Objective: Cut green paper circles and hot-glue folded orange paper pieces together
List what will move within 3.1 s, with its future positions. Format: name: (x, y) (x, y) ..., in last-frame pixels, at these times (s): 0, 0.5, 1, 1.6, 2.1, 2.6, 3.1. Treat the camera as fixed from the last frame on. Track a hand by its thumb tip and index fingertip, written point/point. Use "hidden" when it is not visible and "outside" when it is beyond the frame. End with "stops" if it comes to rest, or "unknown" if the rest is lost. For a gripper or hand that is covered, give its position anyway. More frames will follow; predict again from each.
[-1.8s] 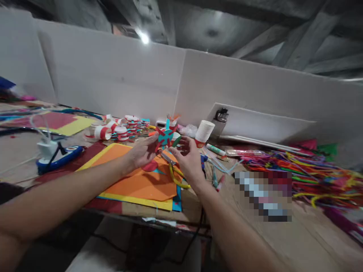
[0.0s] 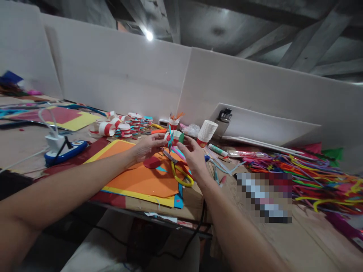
teal and red paper pinwheel piece: (171, 138) (126, 125) hidden hidden (122, 125) stops
green paper circle: (179, 138) (178, 142) (175, 143) (175, 143) (164, 139) (159, 134) (161, 129)
yellow-handled scissors: (180, 171) (180, 171) (180, 171) (180, 171) (180, 171) (175, 166) (181, 147)
left hand: (168, 141)/(170, 138) (130, 125)/(125, 121) unknown
right hand: (177, 143)/(180, 136) (181, 141)/(180, 143) (179, 142)/(177, 144) (180, 142)/(176, 143) (176, 148)/(175, 151) (178, 167)/(178, 160) (179, 155)/(175, 148)

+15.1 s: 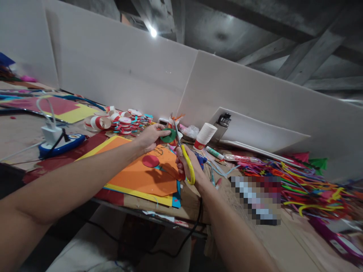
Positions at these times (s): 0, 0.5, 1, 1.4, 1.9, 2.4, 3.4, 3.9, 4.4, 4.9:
teal and red paper pinwheel piece: (125, 122) (125, 122) (125, 122) (125, 122) (125, 122) (126, 120) (155, 130) (180, 139) stops
green paper circle: (168, 135) (162, 134) (160, 132) (171, 143) (177, 148) (175, 149) (183, 140) stops
yellow-handled scissors: (184, 152) (183, 156) (174, 165) (175, 171) stops
left hand: (170, 131)/(165, 130) (164, 130)/(164, 128) (159, 126)/(164, 126) (173, 139)/(175, 140) (172, 134)/(169, 142) (132, 119)/(125, 116) unknown
right hand: (175, 149)/(178, 154) (173, 151)/(174, 156) (176, 167)/(176, 162) (171, 156)/(180, 140) (173, 154)/(178, 143) (171, 155)/(177, 145) (178, 145)/(186, 136) stops

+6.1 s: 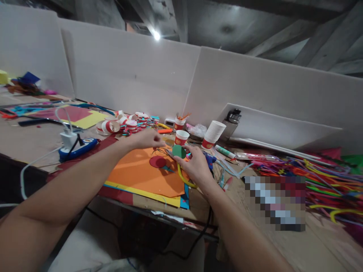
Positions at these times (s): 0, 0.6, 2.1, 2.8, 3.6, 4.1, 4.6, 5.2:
green paper circle: (179, 152) (179, 150) (156, 129) (154, 128) (157, 128) (172, 139) (174, 141) (174, 142)
left hand: (163, 142)/(156, 145) (162, 158)/(162, 153) (158, 127)/(159, 125) (154, 126)/(155, 124) (158, 126)/(158, 124) (173, 137)/(175, 139) (174, 142)/(178, 139) (175, 142)/(179, 139)
right hand: (175, 156)/(180, 148) (175, 155)/(181, 145) (158, 172)/(155, 166) (160, 151)/(159, 149) (167, 139)/(167, 137) (174, 141)/(173, 140) (176, 142)/(176, 141) (177, 143)/(177, 143)

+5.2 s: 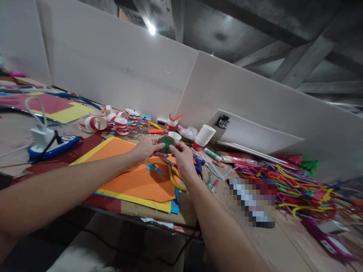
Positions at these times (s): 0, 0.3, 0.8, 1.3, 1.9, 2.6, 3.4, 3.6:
green paper circle: (166, 144) (166, 146) (170, 144) (168, 142) (174, 140) (175, 140) (154, 166) (154, 166)
red paper circle: hidden hidden (161, 143) (159, 139) (160, 138) (158, 134) (157, 138) (157, 138)
left hand: (168, 145)/(172, 142) (168, 145)/(172, 142) (161, 139)/(165, 141) (161, 143)/(163, 140) (162, 140)/(163, 136) (158, 136)/(160, 133) (157, 138)/(157, 140) (155, 138)/(156, 139)
right hand: (170, 146)/(169, 146) (170, 146)/(169, 146) (173, 145)/(172, 144) (176, 146)/(172, 143) (177, 142)/(178, 143) (177, 142)/(179, 144) (164, 153)/(165, 156) (185, 146)/(186, 150)

